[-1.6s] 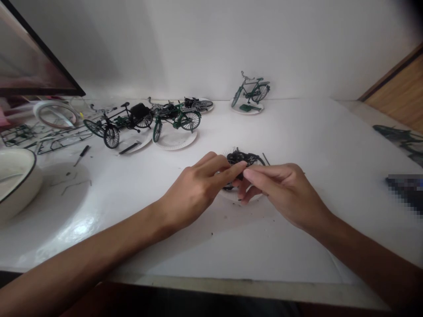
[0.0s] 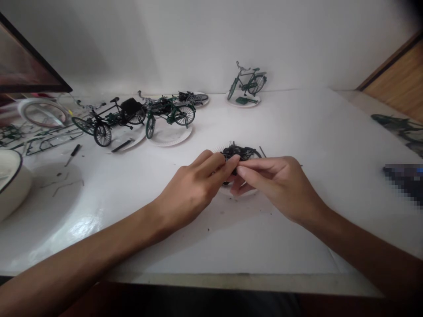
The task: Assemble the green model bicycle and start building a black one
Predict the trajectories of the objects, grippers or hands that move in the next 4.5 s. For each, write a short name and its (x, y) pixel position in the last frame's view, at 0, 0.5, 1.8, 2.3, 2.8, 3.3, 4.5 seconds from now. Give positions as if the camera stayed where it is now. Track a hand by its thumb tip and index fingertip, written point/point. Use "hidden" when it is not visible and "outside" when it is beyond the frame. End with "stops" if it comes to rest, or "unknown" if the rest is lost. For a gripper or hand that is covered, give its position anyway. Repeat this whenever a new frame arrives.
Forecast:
left hand: (222, 175)/(243, 159) (219, 172)/(241, 158) (222, 175)/(240, 162) (222, 176)/(252, 165) (234, 181)/(249, 164) (238, 182)/(253, 174) (233, 175)/(240, 164)
right hand: (236, 170)/(228, 170) (240, 167)/(229, 168) (236, 172)/(228, 172) (240, 173)/(236, 175) (247, 168)/(243, 174) (245, 167)/(239, 176) (240, 170)/(237, 173)

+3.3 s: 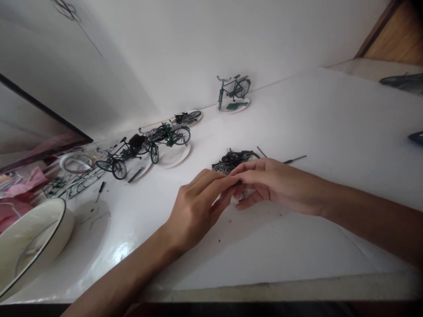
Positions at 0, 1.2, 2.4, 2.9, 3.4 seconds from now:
small flat black stick tool: hidden (229, 179) (235, 190) (239, 176) (230, 184)
left hand: (232, 190)/(243, 180) (227, 184)/(230, 172) (229, 184)/(231, 180) (236, 196)/(241, 194) (226, 184)/(229, 184)
right hand: (234, 175)/(231, 184) (230, 178)/(231, 181) (231, 184)/(217, 176) (234, 167)/(236, 162) (230, 192)/(233, 195)

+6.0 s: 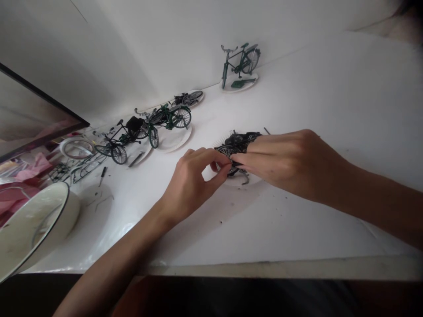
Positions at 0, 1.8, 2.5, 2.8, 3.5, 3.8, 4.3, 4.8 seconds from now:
small flat black stick tool: (234, 163) hidden (267, 115) (238, 163) (233, 170) (232, 171) (233, 170) (235, 171)
left hand: (228, 168)/(230, 169) (194, 164)/(189, 168) (210, 157)/(208, 151) (239, 179)/(230, 146) (240, 181)/(242, 179) (233, 177)/(238, 178) (230, 173)/(234, 172) (229, 172)/(230, 170)

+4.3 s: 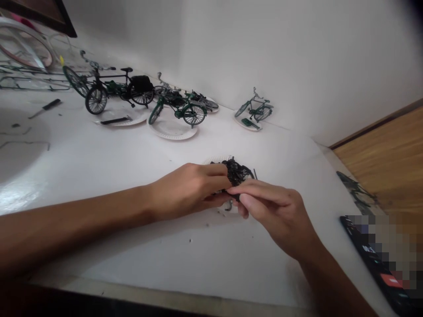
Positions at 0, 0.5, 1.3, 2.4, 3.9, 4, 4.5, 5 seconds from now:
small flat black stick tool: (235, 195) (237, 198) (237, 191) (269, 175) hidden hidden hidden hidden
black model bicycle frame: (244, 175) (244, 175) (244, 175) (244, 175) (248, 173) (250, 173) (255, 173) (251, 196)
grey spoked model wheel: (218, 178) (218, 178) (218, 178) (218, 178) hidden hidden (223, 173) (219, 160)
left hand: (229, 196)/(230, 197) (231, 196)/(227, 192) (226, 188)/(225, 187) (199, 156)/(196, 157) (217, 181)/(216, 186) (216, 179)/(214, 186) (215, 163)/(219, 162) (211, 155)/(214, 151)
right hand: (241, 198)/(227, 194) (242, 197)/(228, 195) (243, 192)/(235, 188) (281, 173)/(281, 177) (257, 170)/(259, 161) (260, 168)/(262, 161) (264, 166)/(265, 165) (248, 180)/(247, 181)

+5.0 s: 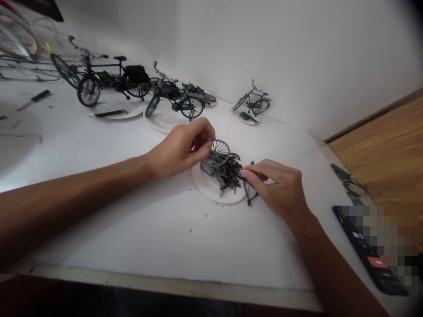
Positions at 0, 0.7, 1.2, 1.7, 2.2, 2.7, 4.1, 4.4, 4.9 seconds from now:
grey spoked model wheel: (217, 153) (216, 153) (234, 166) (232, 168) (232, 169) (231, 162) (231, 168) (243, 157) (257, 149)
left hand: (210, 148)/(213, 143) (211, 145)/(216, 139) (225, 164)/(229, 152) (225, 163)/(237, 149) (225, 166)/(237, 147) (226, 158)/(234, 142) (225, 160)/(235, 152) (218, 150)/(224, 145) (209, 161)/(217, 160)
right hand: (246, 172)/(246, 173) (244, 154)/(243, 149) (255, 163)/(248, 148) (249, 163)/(243, 154) (249, 161)/(246, 155) (231, 180)/(241, 146) (225, 176)/(234, 144) (242, 164)/(250, 139) (256, 154)/(258, 138)

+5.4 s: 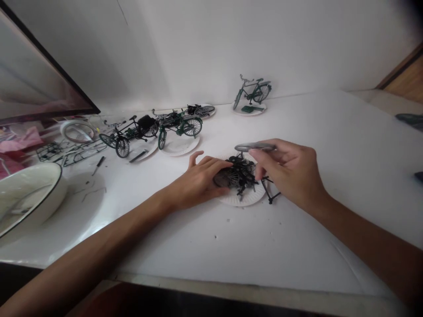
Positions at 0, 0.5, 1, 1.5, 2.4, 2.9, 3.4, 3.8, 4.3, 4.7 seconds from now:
grey spoked model wheel: (255, 147) (259, 149) (270, 157) (286, 158) (293, 136) (294, 140) (273, 142) (255, 144) (251, 160) (249, 166)
grey spoked model wheel: (223, 179) (215, 166) (198, 162) (186, 167) (183, 173) (182, 177) (182, 177) (182, 177) (182, 177) hidden
curved black model fender: hidden hidden hidden hidden hidden (223, 157) (241, 130) (242, 139) (237, 150) (238, 155)
black model fork with mudguard: (219, 166) (223, 168) (214, 167) (200, 176) (200, 176) (200, 176) (200, 176) (200, 176) (200, 176) hidden
left hand: (229, 190)/(234, 166) (220, 166)/(224, 165) (203, 155)/(197, 163) (189, 151)/(184, 158) (222, 175)/(224, 172) (217, 153)/(221, 157) (232, 131)/(231, 133) (241, 149)/(234, 150) (238, 161)/(230, 164) (237, 167)/(232, 169)
right hand: (251, 152)/(251, 154) (257, 148)/(275, 165) (262, 158)/(284, 167) (272, 161)/(305, 164) (290, 136)/(291, 146) (288, 141)/(292, 145) unknown

